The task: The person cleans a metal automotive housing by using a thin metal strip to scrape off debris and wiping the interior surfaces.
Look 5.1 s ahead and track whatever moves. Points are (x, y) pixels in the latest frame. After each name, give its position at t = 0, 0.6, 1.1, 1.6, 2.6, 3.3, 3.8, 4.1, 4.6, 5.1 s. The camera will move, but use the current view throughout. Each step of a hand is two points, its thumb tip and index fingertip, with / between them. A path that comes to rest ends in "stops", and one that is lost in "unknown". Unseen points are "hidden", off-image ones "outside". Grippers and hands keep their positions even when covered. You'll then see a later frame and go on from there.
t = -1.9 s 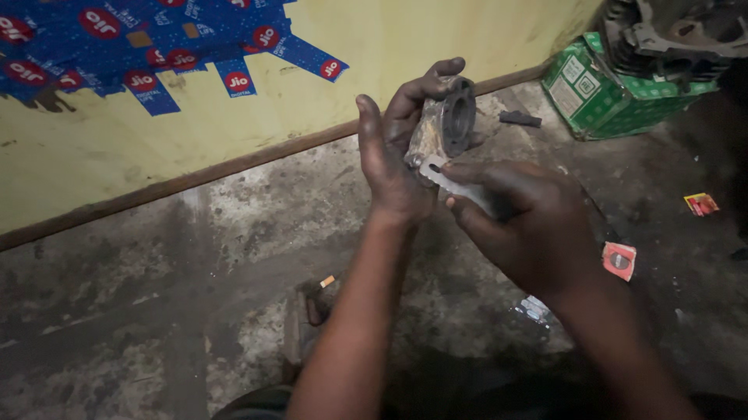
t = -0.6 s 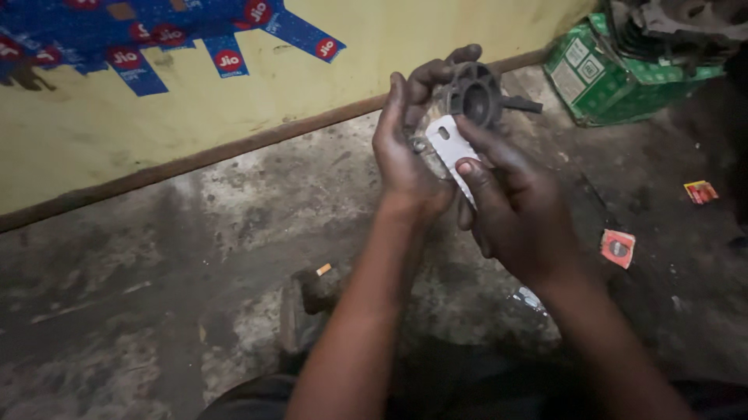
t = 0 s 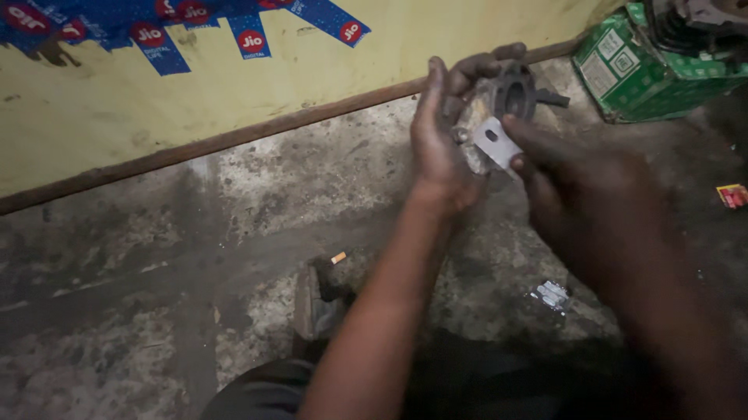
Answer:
round metal automotive housing: (499, 107) (515, 126) (512, 136) (497, 130) (476, 113) (504, 122) (519, 134) (502, 134) (507, 126) (499, 117)
thin slotted metal strip: (498, 145) (519, 144) (511, 148) (493, 136) (526, 114) (511, 148) (510, 157) (565, 103) (617, 108) (578, 148)
left hand: (426, 55)/(492, 72) (419, 62)/(513, 67) (428, 70)/(518, 83) (425, 72)/(502, 82) (407, 64)/(462, 69) (484, 54)/(523, 92) (453, 42)/(525, 94) (430, 45)/(514, 85) (451, 54)/(533, 84) (432, 62)/(489, 72)
right hand: (514, 171)/(502, 128) (549, 170)/(543, 148) (552, 171)/(534, 141) (531, 165)/(518, 132) (536, 148)/(525, 119) (540, 175)/(524, 146) (542, 182)/(531, 189) (584, 132)/(568, 153) (589, 114)/(633, 86) (557, 134)/(577, 145)

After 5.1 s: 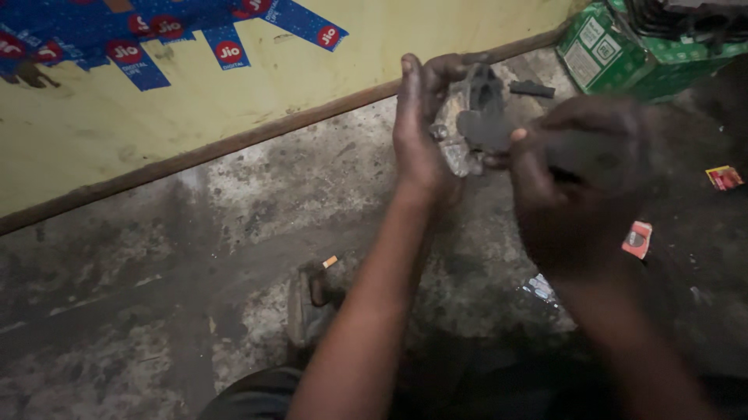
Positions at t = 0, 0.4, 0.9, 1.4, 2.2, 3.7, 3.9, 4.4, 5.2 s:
round metal automotive housing: (470, 114) (452, 112) (436, 125) (441, 130) (448, 130) (462, 120) (457, 119) (434, 116) (443, 125)
thin slotted metal strip: (543, 142) (540, 139) (539, 130) (526, 125) (514, 136) (508, 137) (558, 116) (516, 141) (550, 106)
left hand: (399, 63)/(458, 70) (387, 63)/(445, 76) (376, 76)/(431, 79) (377, 76)/(435, 85) (393, 70)/(450, 87) (389, 64)/(450, 81) (379, 59)/(446, 70) (359, 62)/(420, 68) (410, 85)/(426, 90)
right hand: (523, 130)/(542, 140) (519, 141)/(532, 133) (531, 121)/(540, 111) (513, 122)/(530, 104) (519, 122)/(508, 116) (531, 125)/(513, 130) (575, 99)/(567, 97) (517, 133)/(507, 126) (554, 120)/(552, 103)

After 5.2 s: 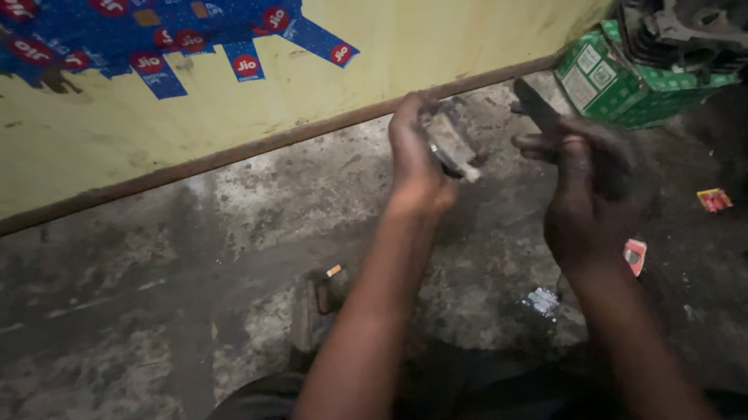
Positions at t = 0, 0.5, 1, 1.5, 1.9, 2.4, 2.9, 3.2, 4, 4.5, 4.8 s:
round metal automotive housing: (451, 140) (432, 120) (435, 136) (432, 121) (434, 128) (425, 120) (432, 126) (428, 126) (433, 137) (468, 150) (477, 153)
thin slotted metal strip: (555, 126) (515, 160) (497, 170) (494, 162) (492, 163) (474, 165) (513, 163) (487, 168) (486, 164) (547, 156) (570, 156)
left hand: (421, 101)/(436, 106) (410, 87)/(433, 63) (404, 95)/(424, 79) (398, 83)/(416, 66) (403, 93)/(421, 76) (398, 89)/(416, 76) (391, 95)/(416, 80) (388, 88)/(412, 81) (401, 88)/(429, 84) (416, 67)/(491, 103) (440, 82)/(496, 105)
right hand: (559, 138)/(557, 123) (520, 158)/(507, 143) (504, 168)/(491, 153) (505, 164)/(499, 152) (501, 167)/(497, 153) (495, 171)/(490, 159) (523, 155)/(508, 147) (492, 170)/(482, 156) (499, 167)/(488, 154) (562, 135)/(544, 139) (573, 146)/(566, 140)

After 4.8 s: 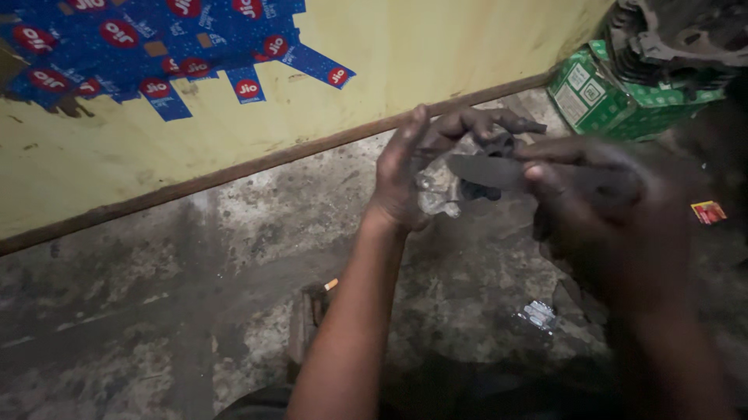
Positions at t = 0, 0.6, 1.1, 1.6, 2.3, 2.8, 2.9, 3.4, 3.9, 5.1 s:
round metal automotive housing: (458, 175) (469, 190) (470, 157) (471, 165) (471, 193) (479, 211) (477, 207) (472, 205) (476, 185) (437, 164)
thin slotted metal strip: (540, 178) (530, 173) (526, 171) (509, 177) (549, 184) (529, 197) (527, 193) (540, 184) (531, 178) (511, 187)
left hand: (421, 112)/(476, 131) (423, 107)/(488, 137) (380, 97)/(465, 103) (403, 99)/(478, 117) (423, 108)/(508, 160) (474, 128)/(517, 159) (465, 121)/(517, 155) (444, 113)/(511, 159) (434, 102)/(501, 133) (386, 123)/(415, 123)
right hand: (542, 170)/(537, 164) (531, 167)/(522, 163) (533, 155)/(522, 153) (529, 161)/(521, 156) (540, 171)/(541, 177) (528, 174)/(542, 174) (533, 173)/(542, 173) (545, 164)/(555, 166) (543, 156)/(541, 153) (510, 173)/(525, 177)

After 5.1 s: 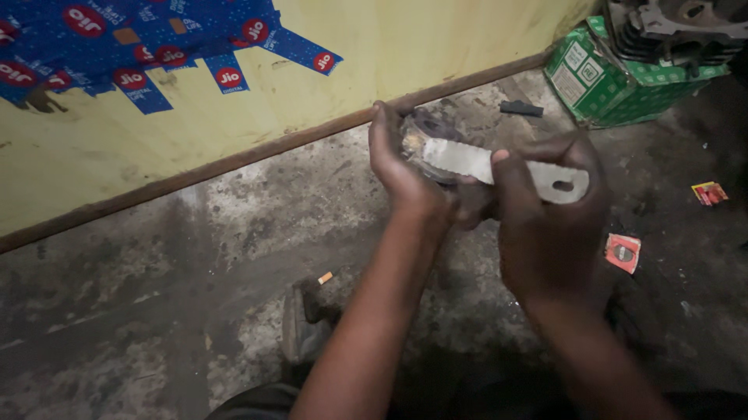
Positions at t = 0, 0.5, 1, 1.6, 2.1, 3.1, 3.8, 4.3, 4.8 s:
round metal automotive housing: (428, 147) (418, 135) (415, 115) (403, 127) (432, 125) (420, 140) (432, 155) (435, 154) (455, 153)
thin slotted metal strip: (505, 169) (523, 177) (507, 212) (516, 163) (522, 153) (507, 156) (501, 166) (511, 164) (490, 166)
left hand: (372, 105)/(403, 104) (379, 110)/(385, 88) (391, 107)/(377, 66) (350, 103)/(381, 83) (347, 81)/(432, 42) (364, 84)/(411, 91) (414, 108)/(439, 114) (399, 100)/(453, 100) (437, 92)/(481, 108)
right hand: (504, 154)/(520, 158) (500, 167)/(504, 177) (507, 203)/(530, 191) (521, 149)/(529, 143) (518, 145)/(520, 137) (497, 155)/(513, 140) (503, 166)/(511, 153) (510, 171)/(520, 156) (508, 170)/(515, 159)

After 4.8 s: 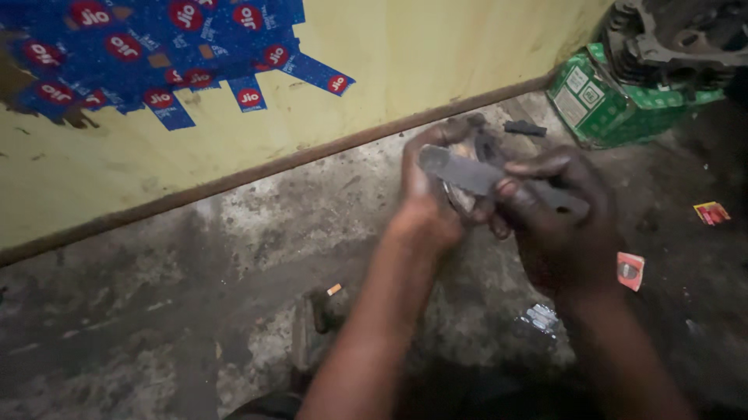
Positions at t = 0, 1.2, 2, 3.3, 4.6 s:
round metal automotive housing: (470, 170) (405, 113) (410, 115) (456, 102) (458, 109)
thin slotted metal strip: (503, 183) (445, 184) (447, 169) hidden hidden
left hand: (454, 115)/(494, 130) (361, 92)/(391, 40) (339, 99)/(393, 61) (407, 86)/(457, 41) (374, 79)/(452, 56)
right hand: (520, 187)/(527, 178) (484, 226)/(487, 212) (472, 211)/(473, 191) (477, 239)/(444, 170) (553, 168)/(538, 100)

